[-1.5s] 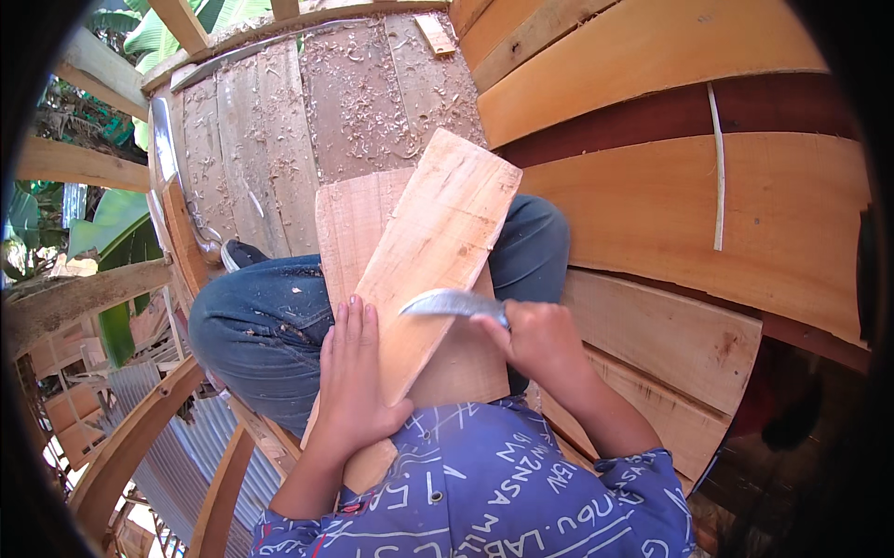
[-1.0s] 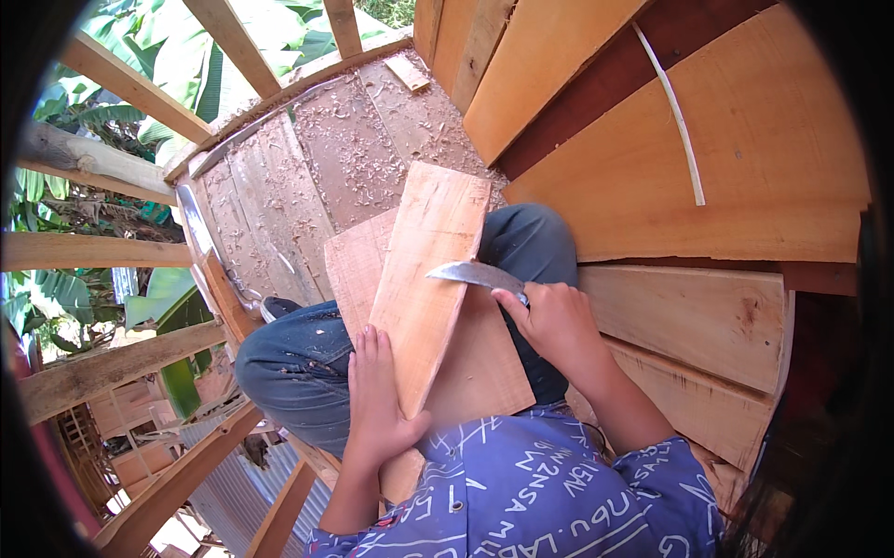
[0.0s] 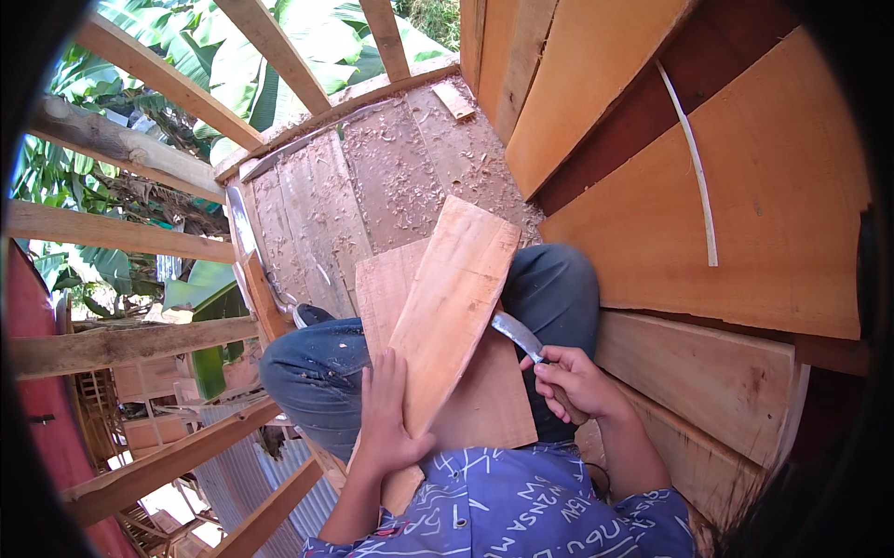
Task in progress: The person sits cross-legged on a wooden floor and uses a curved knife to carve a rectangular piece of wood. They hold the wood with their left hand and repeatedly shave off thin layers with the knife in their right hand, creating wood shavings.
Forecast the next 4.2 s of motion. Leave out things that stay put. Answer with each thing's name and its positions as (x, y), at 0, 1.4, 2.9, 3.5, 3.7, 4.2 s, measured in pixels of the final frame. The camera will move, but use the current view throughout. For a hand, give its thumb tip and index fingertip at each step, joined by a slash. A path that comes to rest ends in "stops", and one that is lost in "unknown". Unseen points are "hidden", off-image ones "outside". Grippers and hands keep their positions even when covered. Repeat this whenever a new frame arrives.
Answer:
curved carving knife: (522, 338) (520, 304) (506, 292) (485, 340) (493, 329) (554, 262)
right hand: (538, 363)/(525, 364) (541, 344)/(528, 355) (525, 337)/(525, 308) (505, 349)/(528, 350) (499, 340)/(539, 340) (549, 288)/(591, 309)

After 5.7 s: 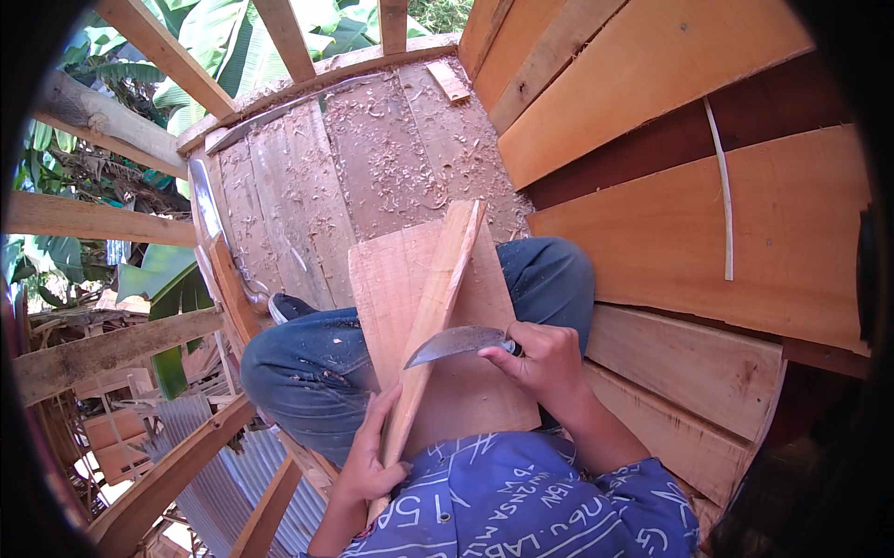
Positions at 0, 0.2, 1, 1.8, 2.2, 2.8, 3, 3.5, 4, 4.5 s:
curved carving knife: (468, 340) (469, 346) (489, 303) (490, 297) (506, 276) (476, 312) (490, 287) (497, 281) (456, 339) (476, 257)
right hand: (475, 358)/(518, 356) (478, 365)/(521, 362) (497, 329)/(532, 336) (505, 322)/(533, 326) (510, 306)/(534, 314) (485, 345)/(508, 343) (494, 323)/(518, 328) (504, 315)/(522, 327) (482, 340)/(500, 336) (487, 280)/(484, 287)

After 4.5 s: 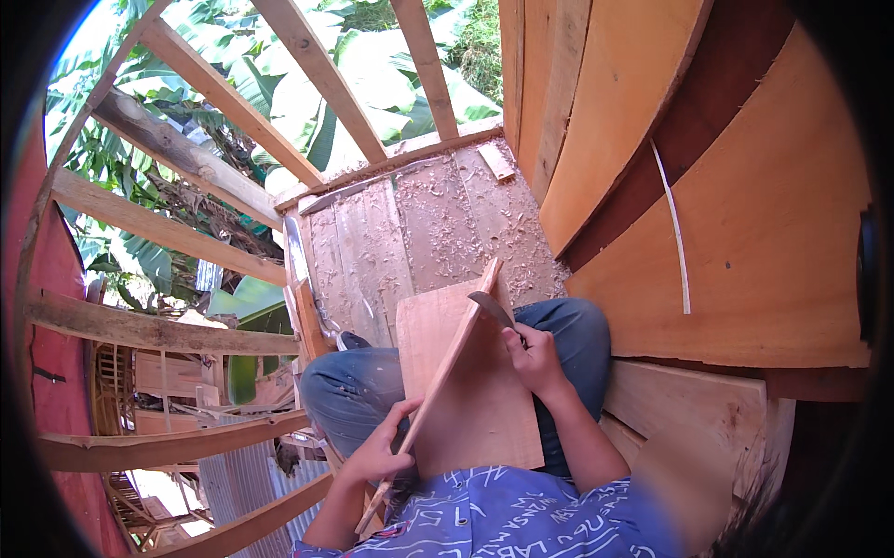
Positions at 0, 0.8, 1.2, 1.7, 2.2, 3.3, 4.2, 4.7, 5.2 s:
curved carving knife: (497, 312) (480, 351) (424, 345) (537, 336) (445, 309) (429, 327) (489, 262) (539, 279) (546, 306)
narrow pale wooden plank: (446, 368) (433, 364) (430, 365) (436, 372) (433, 373) (435, 372) (447, 373) (437, 388) (449, 388)
left hand: (409, 461)/(419, 400) (427, 387)/(436, 344) (434, 390)/(439, 351) (430, 390)/(439, 349) (419, 391)/(429, 352) (422, 389)/(430, 350) (432, 402)/(443, 359) (436, 410)/(431, 359) (459, 418)/(457, 364)
right hand: (502, 331)/(506, 340) (489, 358)/(498, 357) (438, 360)/(469, 361) (525, 350)/(530, 358) (452, 324)/(485, 325) (445, 328)/(479, 333) (494, 283)/(508, 296) (529, 297)/(542, 320) (538, 325)/(546, 348)

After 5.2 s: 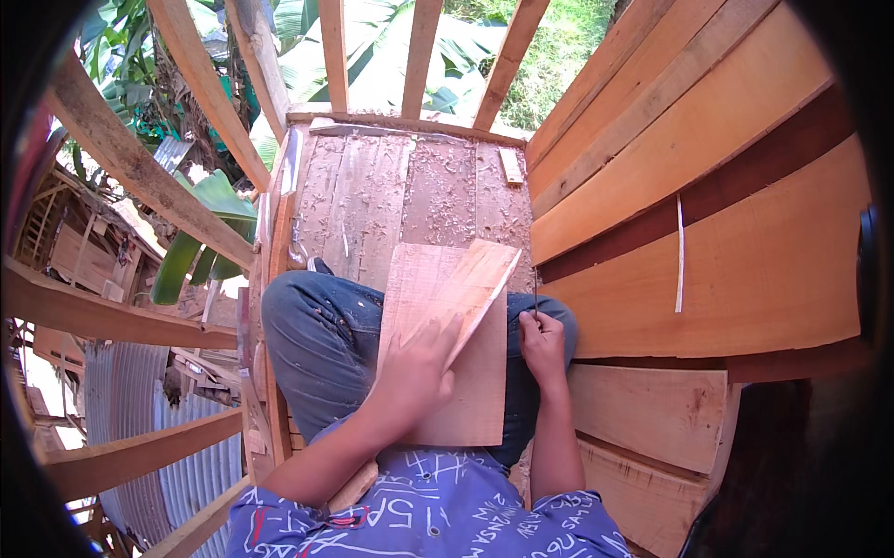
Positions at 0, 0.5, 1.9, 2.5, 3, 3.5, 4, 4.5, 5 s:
curved carving knife: (535, 296) (517, 334) (483, 307) (511, 297) (490, 315) (511, 314) (499, 319) (516, 310) (515, 320)
narrow pale wooden plank: (437, 339) (449, 339) (455, 302) (445, 318) (430, 327) (434, 330) (435, 328) (437, 325) (439, 321)
left hand: (438, 373)/(453, 317) (448, 386)/(460, 331) (434, 363)/(455, 310) (429, 372)/(449, 321) (420, 383)/(440, 329) (422, 385)/(444, 341) stops
right hand: (523, 310)/(522, 333) (528, 349)/(530, 355) (510, 316)/(512, 319) (511, 321)/(511, 325) (491, 331)/(502, 349) (512, 322)/(536, 343) (508, 325)/(529, 349) (522, 321)/(536, 349) (519, 330)/(528, 353)

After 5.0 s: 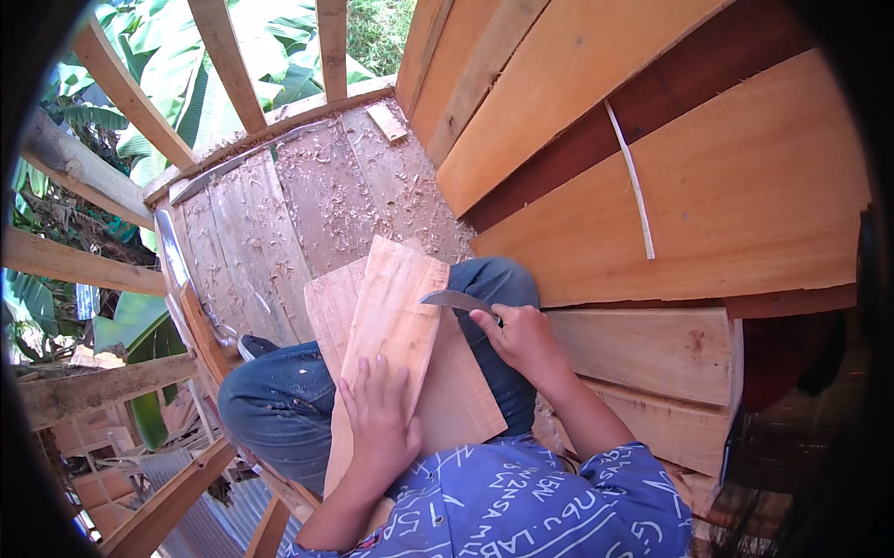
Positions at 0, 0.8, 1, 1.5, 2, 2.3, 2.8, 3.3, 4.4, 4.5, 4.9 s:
curved carving knife: (464, 301) (457, 300) (443, 320) (446, 321) (452, 305) (441, 316) (442, 310) (454, 289) (402, 335) (404, 336) (401, 323)
narrow pale wooden plank: (387, 346) (385, 349) (387, 350) (386, 353) (384, 350) (382, 353) (383, 352) (384, 352) (362, 350) stops
left hand: (404, 422)/(401, 369) (408, 419)/(400, 368) (405, 419)/(401, 368) (405, 418)/(401, 368) (406, 419)/(403, 369) (410, 417)/(404, 367) (412, 417)/(406, 367) (411, 417)/(404, 366) (374, 422)/(362, 371) (375, 421)/(364, 378) (376, 417)/(361, 386)
right hand: (472, 315)/(494, 326) (466, 314)/(498, 322) (458, 328)/(488, 335) (461, 329)/(493, 334) (464, 322)/(495, 327) (460, 318)/(491, 323) (460, 311)/(491, 319) (466, 299)/(483, 309) (411, 349)/(444, 347) (410, 352)/(447, 347) (402, 336)/(444, 328)

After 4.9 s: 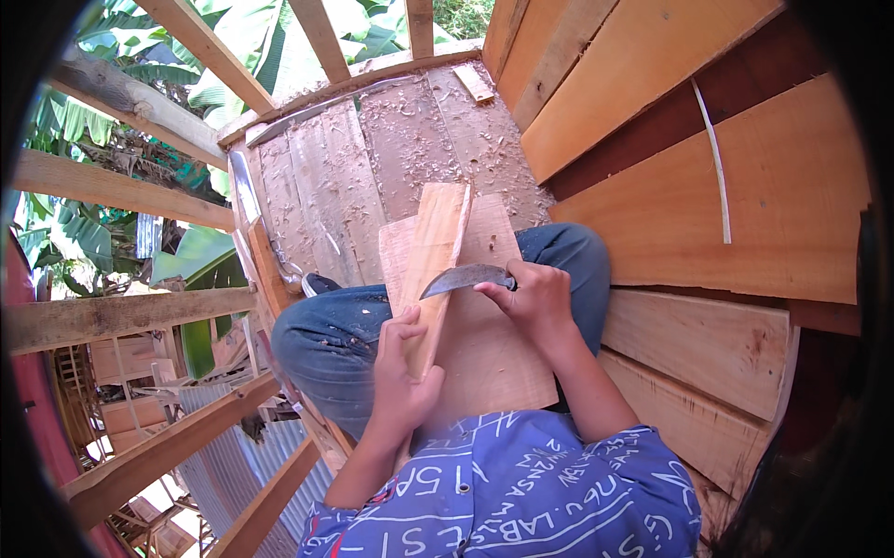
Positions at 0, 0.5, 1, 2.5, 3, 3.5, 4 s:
curved carving knife: (472, 276) (463, 295) (462, 298) (453, 314) (472, 286) (483, 265) (485, 262)
left hand: (431, 367)/(422, 333) (425, 369)/(418, 335) (428, 369)/(416, 339) (425, 397)/(409, 340) (429, 397)/(412, 341) stops
right hand: (471, 289)/(514, 289) (476, 303)/(514, 306) (485, 294)/(520, 304) (469, 320)/(509, 320) (478, 310)/(514, 311) (485, 291)/(514, 292) (487, 288)/(513, 291)

